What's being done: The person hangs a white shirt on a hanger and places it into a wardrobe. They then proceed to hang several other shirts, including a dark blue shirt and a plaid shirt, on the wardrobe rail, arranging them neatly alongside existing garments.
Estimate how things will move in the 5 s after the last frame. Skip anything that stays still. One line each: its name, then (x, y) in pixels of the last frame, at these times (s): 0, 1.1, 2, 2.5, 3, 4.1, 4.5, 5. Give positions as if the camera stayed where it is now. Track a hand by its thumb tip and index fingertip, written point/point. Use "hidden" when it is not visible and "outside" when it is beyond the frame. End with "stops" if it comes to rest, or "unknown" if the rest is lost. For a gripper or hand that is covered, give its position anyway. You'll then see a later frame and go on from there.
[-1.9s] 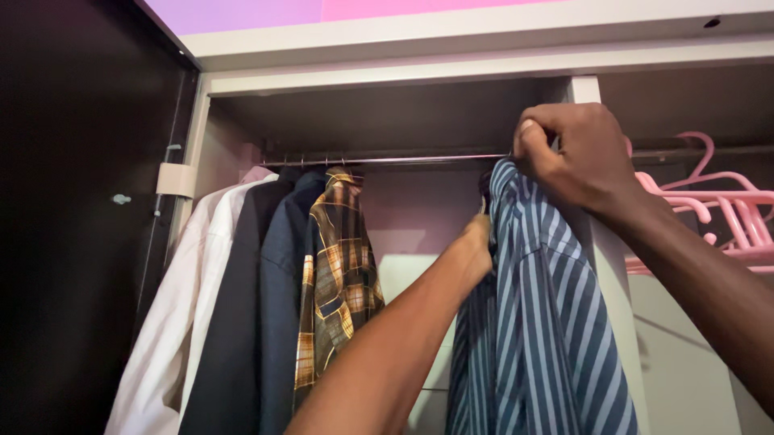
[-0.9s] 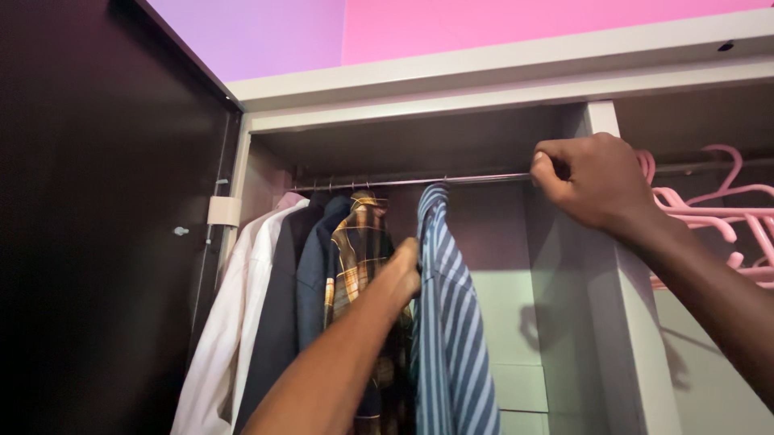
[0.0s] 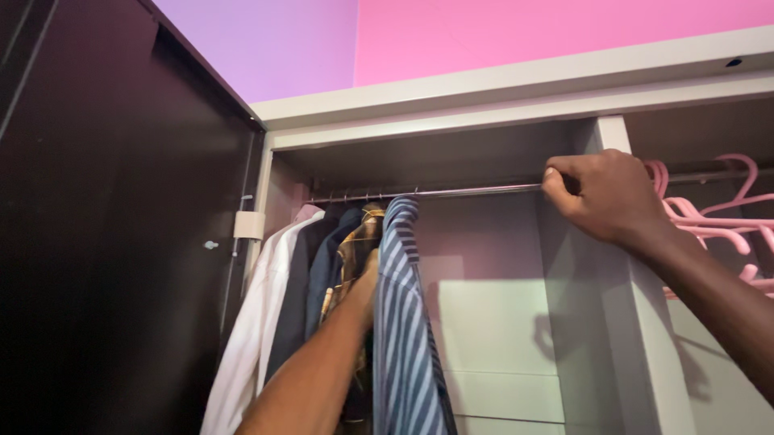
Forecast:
bunch of pink hangers: (720, 236) (720, 236) (720, 236) (720, 236) (720, 236) outside outside outside
left hand: (404, 241)/(409, 253) (401, 248)/(396, 253) (563, 303)/(524, 270) (691, 310)/(648, 283) outside/(760, 279) (756, 243)/(704, 247) outside outside
right hand: (549, 176)/(554, 184) (554, 180)/(557, 190) (563, 181)/(566, 192) (604, 171)/(594, 203) (694, 193)/(683, 189) outside outside outside

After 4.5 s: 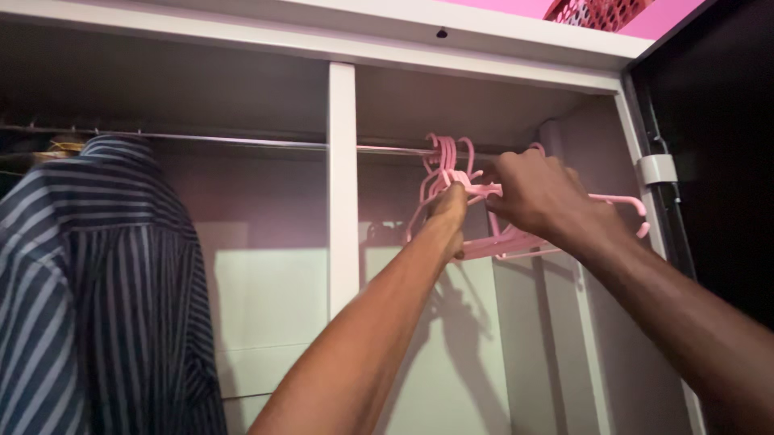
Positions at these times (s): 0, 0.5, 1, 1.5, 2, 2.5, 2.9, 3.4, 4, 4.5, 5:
blue striped shirt: (109, 290) (109, 290) (109, 290) (109, 290) (109, 290) (109, 290) (109, 290) (109, 290) (161, 294) (152, 304) (143, 314)
bunch of pink hangers: (478, 208) (529, 199) (518, 203) (513, 202) (533, 201) (540, 215) (540, 215) hidden hidden hidden hidden
left hand: (458, 176)/(455, 189) (533, 183)/(526, 185) (535, 200)/(530, 201) (531, 201)/(522, 197) (611, 212)/(599, 221) (369, 63)/(325, 18) outside outside outside outside outside
right hand: (494, 202)/(486, 175) (561, 188)/(557, 176) (555, 197)/(563, 189) (563, 208)/(573, 192) (585, 155)/(615, 136) (432, 83)/(434, 23) (169, 155)/(161, 79) outside/(8, 140) outside/(26, 172) outside outside

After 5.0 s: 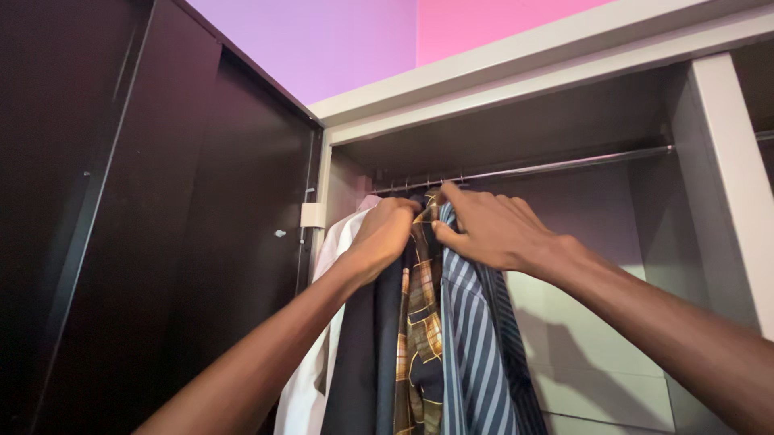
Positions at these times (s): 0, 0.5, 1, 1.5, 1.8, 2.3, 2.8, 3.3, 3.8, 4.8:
blue striped shirt: (481, 320) (499, 309) (493, 305) (492, 311) (493, 315) (496, 323) (491, 321) (486, 318) (483, 313) (479, 316)
yellow and brown plaid shirt: (423, 317) (451, 306) (449, 304) (441, 310) (442, 311) (442, 320) (436, 321) (430, 316) (430, 316) (426, 311)
dark blue shirt: (387, 320) (400, 305) stops
black shirt: (357, 332) (350, 315) (365, 318) stops
left hand: (412, 219)/(420, 219) (392, 236)/(394, 221) (380, 229)/(378, 210) (358, 256)/(381, 212) (354, 260)/(372, 218) (350, 242)/(366, 218) (351, 241)/(372, 207) (345, 241)/(375, 207) (346, 245)/(379, 201) (346, 256)/(380, 208)
right hand: (444, 228)/(441, 205) (464, 224)/(454, 216) (453, 231)/(437, 221) (459, 248)/(419, 213) (462, 250)/(434, 196) (463, 253)/(442, 202) (459, 250)/(433, 202) (453, 231)/(471, 231) (450, 236)/(466, 229) (442, 245)/(413, 214)

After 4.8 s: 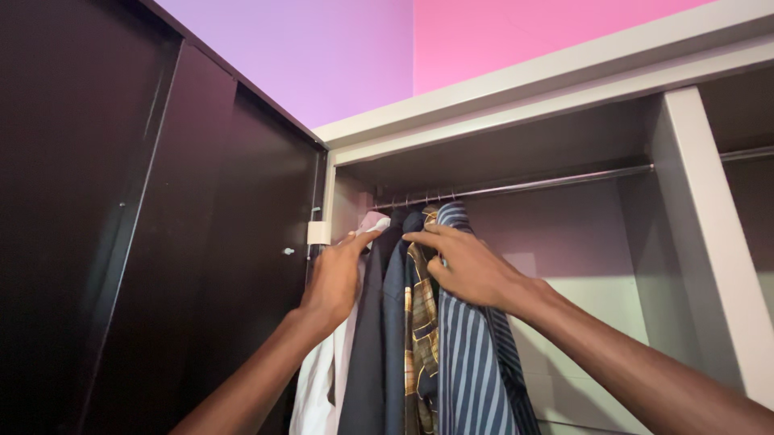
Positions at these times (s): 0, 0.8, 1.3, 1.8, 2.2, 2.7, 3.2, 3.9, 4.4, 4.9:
blue striped shirt: (474, 332) (475, 337) (472, 339) (468, 338) (468, 337) (473, 339) (479, 343) stops
yellow and brown plaid shirt: (422, 329) (425, 335) (422, 342) (418, 336) (413, 331) (417, 344) stops
dark blue shirt: (394, 324) (394, 324) (400, 338) (396, 332) stops
white shirt: (342, 344) (341, 344) (357, 349) (357, 344) (360, 342) (359, 343) (355, 338) (358, 329) stops
pale pinkish-white shirt: (316, 381) (316, 381) (317, 401) (310, 395) (315, 384) (312, 383) (312, 379) (314, 380) (311, 363) (309, 372)
left hand: (343, 276)/(376, 229) (347, 260)/(379, 226) (382, 258)/(375, 240) (386, 260)/(350, 231) (386, 264)/(354, 237) (377, 268)/(353, 244) (360, 246)/(369, 235) (356, 254)/(353, 255) (362, 241)/(353, 237) (363, 236)/(362, 236)
right hand: (436, 265)/(408, 234) (430, 268)/(413, 236) (427, 268)/(418, 240) (430, 275)/(410, 231) (432, 280)/(411, 233) (440, 271)/(441, 217) (446, 276)/(439, 241) (451, 284)/(443, 255) (456, 286)/(446, 249) (458, 287)/(450, 242)

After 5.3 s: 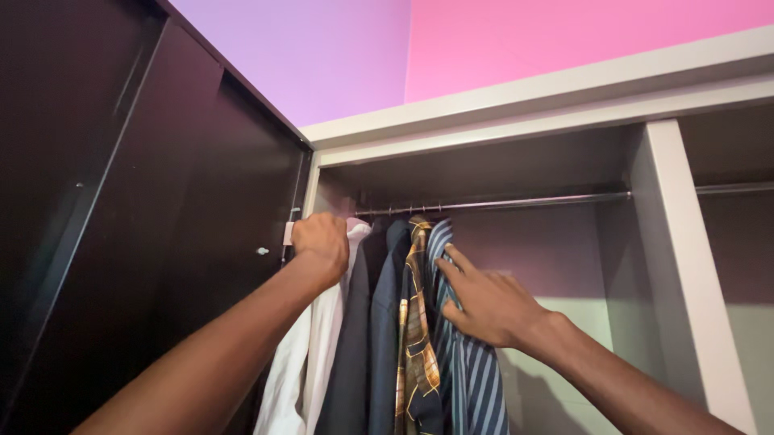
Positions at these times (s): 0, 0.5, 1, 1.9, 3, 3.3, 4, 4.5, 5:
blue striped shirt: (474, 356) (478, 358) (474, 369) (472, 372) (472, 367) (469, 367) (464, 373) (466, 390) (475, 408)
yellow and brown plaid shirt: (418, 338) (418, 338) (418, 338) (418, 338) (418, 338) (418, 338) (411, 375) (414, 411) (414, 411)
dark blue shirt: (385, 329) (385, 329) (385, 329) (385, 329) (378, 352) (382, 366) (378, 378) (382, 388) (384, 419)
black shirt: (353, 338) (353, 338) (345, 377) (332, 379) (336, 385) (349, 424) stops
white shirt: (325, 326) (332, 299) stops
pale pinkish-white shirt: (288, 369) (286, 406) stops
left hand: (331, 250)/(334, 239) (358, 230)/(346, 226) (348, 268)/(346, 257) (343, 250)/(337, 252) (373, 248)/(359, 260) (423, 248)/(403, 243) (395, 272)/(398, 270) (405, 283)/(394, 269) (406, 318)/(390, 284)
right hand: (454, 306)/(447, 256) (448, 304)/(441, 254) (447, 306)/(436, 258) (445, 310)/(437, 264) (443, 299)/(441, 270) (442, 298)/(445, 279) (432, 292)/(440, 282) (429, 301)/(440, 281) (429, 312)/(441, 269)

